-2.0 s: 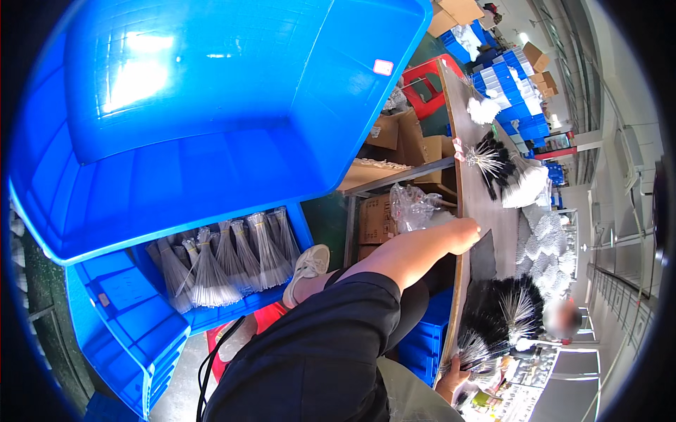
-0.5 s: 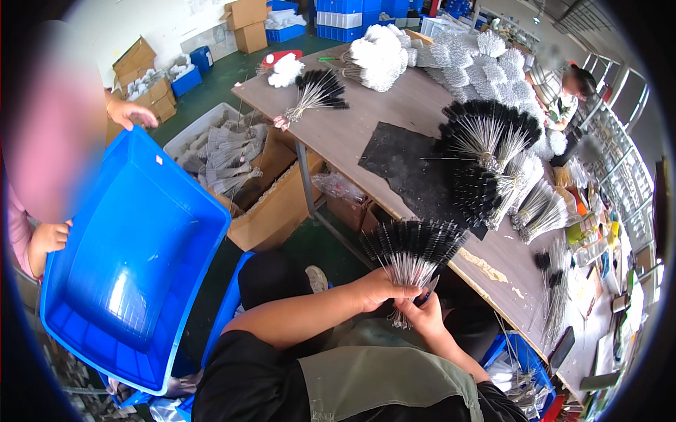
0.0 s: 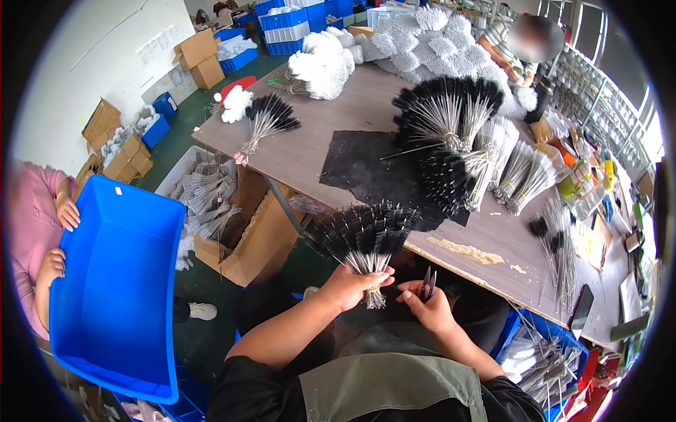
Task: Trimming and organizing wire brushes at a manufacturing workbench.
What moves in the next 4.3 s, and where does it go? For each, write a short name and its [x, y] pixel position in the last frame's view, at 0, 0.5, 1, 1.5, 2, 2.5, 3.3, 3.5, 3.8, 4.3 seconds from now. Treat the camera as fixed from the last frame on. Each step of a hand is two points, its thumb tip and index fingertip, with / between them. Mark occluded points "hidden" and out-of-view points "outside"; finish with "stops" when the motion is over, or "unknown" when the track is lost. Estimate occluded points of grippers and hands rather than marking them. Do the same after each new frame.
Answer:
bundle of black wire brushes: [370, 245] [357, 265] [379, 293] [387, 316] [359, 293] hidden hidden hidden hidden hidden
blue-handled thread snips: [428, 285] [451, 276] [469, 284] [458, 274] [461, 270] [450, 267] [447, 266] [455, 263] [448, 262] [442, 264]
left hand: [380, 276]/[384, 263] [363, 294]/[370, 272] [391, 308]/[397, 288] [376, 296]/[379, 283] [367, 292]/[368, 276] unknown
right hand: [404, 295]/[401, 290] [433, 278]/[418, 281] [443, 286]/[439, 283] [432, 283]/[434, 287] [437, 284]/[436, 286] [444, 276]/[445, 271] [427, 278]/[428, 280] [433, 271]/[426, 276] [420, 273]/[421, 276] [438, 264]/[443, 262]

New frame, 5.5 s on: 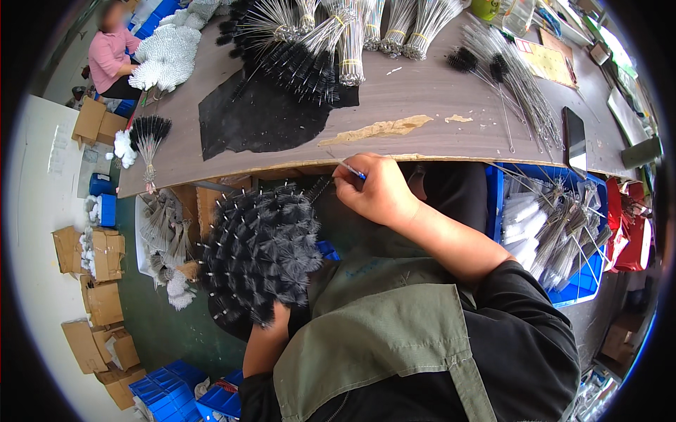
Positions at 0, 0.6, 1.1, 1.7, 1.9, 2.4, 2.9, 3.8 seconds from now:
bundle of black wire brushes: [260, 255] [250, 224] [258, 224] [260, 200] [255, 196] [263, 195] [270, 203] [277, 201]
blue-handled thread snips: [351, 169] [374, 140] [363, 150] [348, 174] [384, 117] [382, 137] [397, 141] [357, 195]
left hand: [286, 249]/[278, 234] [280, 237]/[275, 234] [291, 239]/[285, 236] [288, 225]/[279, 220] [285, 220]/[278, 217] [290, 220]/[287, 219] [299, 219]/[291, 206] [306, 222]/[298, 200]
right hand: [339, 186]/[343, 181] [343, 166]/[347, 165] [334, 185]/[328, 178] [364, 178]/[360, 169] [375, 135]/[381, 129] [354, 174]/[348, 163] [363, 167]/[365, 171] [341, 202]/[336, 195]

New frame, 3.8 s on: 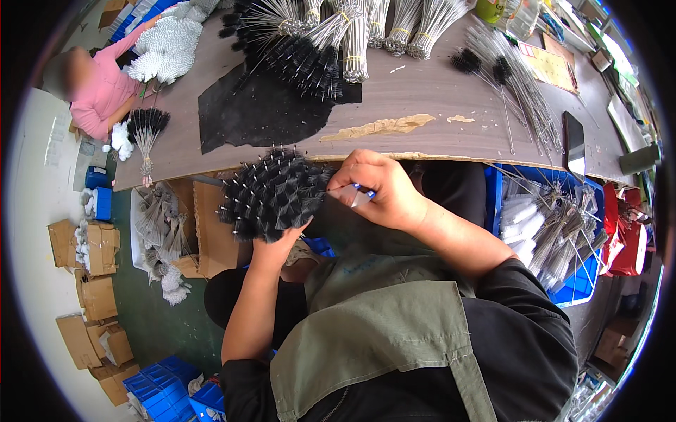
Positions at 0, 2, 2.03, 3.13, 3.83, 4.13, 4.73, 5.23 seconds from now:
bundle of black wire brushes: [275, 197] [244, 210] [244, 210] [261, 197] [248, 188] [248, 201] [250, 213] [253, 215]
blue-handled thread snips: [357, 192] [367, 145] [367, 145] [351, 195] [317, 153] [386, 80] [355, 189] [380, 136]
left hand: [303, 219]/[296, 197] [270, 208]/[262, 196] [269, 208]/[261, 196] [287, 218]/[273, 202] [286, 203]/[272, 189] [279, 218]/[265, 205] [283, 223]/[268, 196] [280, 225]/[266, 202]
right hand: [341, 199]/[337, 191] [345, 172]/[347, 157] [340, 178]/[338, 158] [337, 200]/[335, 190] [327, 156]/[331, 144] [353, 99]/[374, 105] [333, 205]/[330, 194] [354, 164]/[365, 157]

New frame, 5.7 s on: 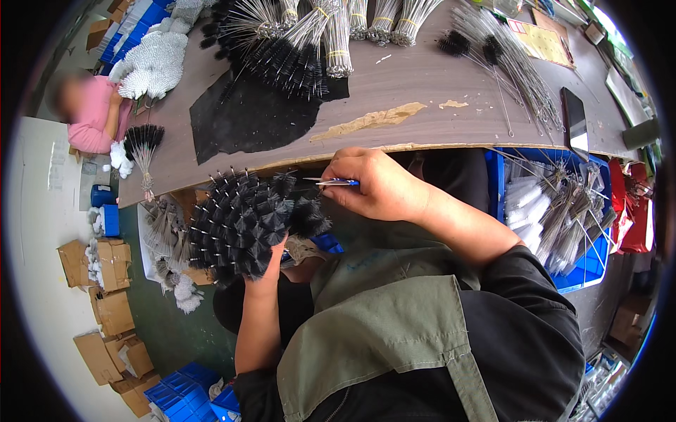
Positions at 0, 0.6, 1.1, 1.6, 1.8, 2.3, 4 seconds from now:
bundle of black wire brushes: [247, 224] [263, 206] [281, 201] [273, 206] [264, 210] [270, 202] [246, 192]
blue-handled thread snips: [334, 181] [352, 140] [367, 160] [378, 107] [357, 137] [353, 161] [359, 90]
left hand: [278, 225]/[272, 208] [288, 225]/[285, 224] [307, 215]/[306, 216] [295, 217]/[295, 229] [286, 226]/[282, 224] [298, 218]/[288, 210] [271, 199]/[258, 181]
right hand: [332, 193]/[328, 183] [331, 179]/[325, 166] [351, 170]/[351, 168] [355, 116]/[362, 111] [330, 165]/[340, 163] [332, 185]/[339, 174] [360, 99]/[362, 86]

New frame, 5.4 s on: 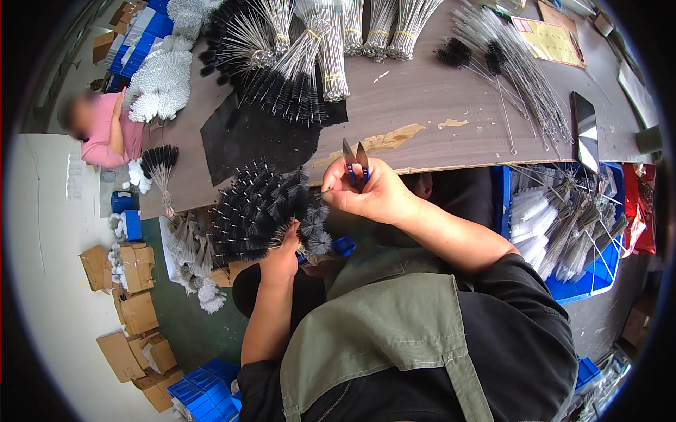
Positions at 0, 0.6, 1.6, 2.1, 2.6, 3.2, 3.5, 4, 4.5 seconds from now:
bundle of black wire brushes: [264, 214] [282, 200] [293, 205] [295, 199] [290, 197] [283, 196] [290, 189] [291, 189] [284, 193]
blue-handled thread snips: [356, 164] [356, 176] [398, 159] [365, 199] [344, 235] [336, 236] [349, 213] [345, 223] [349, 218]
single black wire brush: [315, 198] [337, 163] [476, 66] [476, 66] hidden hidden hidden hidden hidden
left hand: [290, 227]/[283, 209] [308, 217]/[305, 205] [306, 211]/[300, 193] [304, 205]/[297, 183] unknown
right hand: [327, 202]/[326, 193] [325, 201]/[324, 198] [368, 189]/[368, 185] [342, 224]/[339, 221] [357, 245]/[363, 241] [354, 244]/[355, 242] [329, 237]/[331, 231] [350, 227]/[345, 212] [362, 227]/[364, 227]

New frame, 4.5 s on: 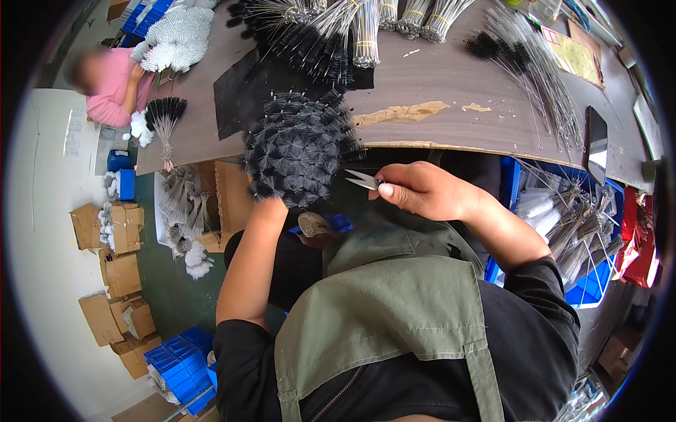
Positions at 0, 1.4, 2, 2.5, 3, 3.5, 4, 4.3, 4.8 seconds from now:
bundle of black wire brushes: [298, 150] [312, 152] [317, 144] [312, 150] [314, 157] [308, 173] [307, 181] [312, 180] [317, 176]
blue-handled thread snips: [367, 180] [358, 204] [345, 226] [376, 212] [353, 187] [413, 147] [395, 155] [385, 149] [339, 204]
left hand: [297, 153]/[294, 129] [285, 145]/[298, 127] [321, 160]/[317, 135] [323, 175]/[294, 140] [315, 174]/[281, 156] [312, 180]/[288, 158] [313, 176]/[306, 141] [305, 171]/[298, 144] [314, 182]/[294, 159]
right hand: [381, 189]/[378, 193] [375, 209]/[374, 214] [350, 211]/[326, 191] [367, 198]/[363, 190] [366, 184]/[348, 170] [396, 148]/[389, 139] [379, 176]/[384, 175] [362, 175]/[362, 173] [355, 191]/[338, 169]

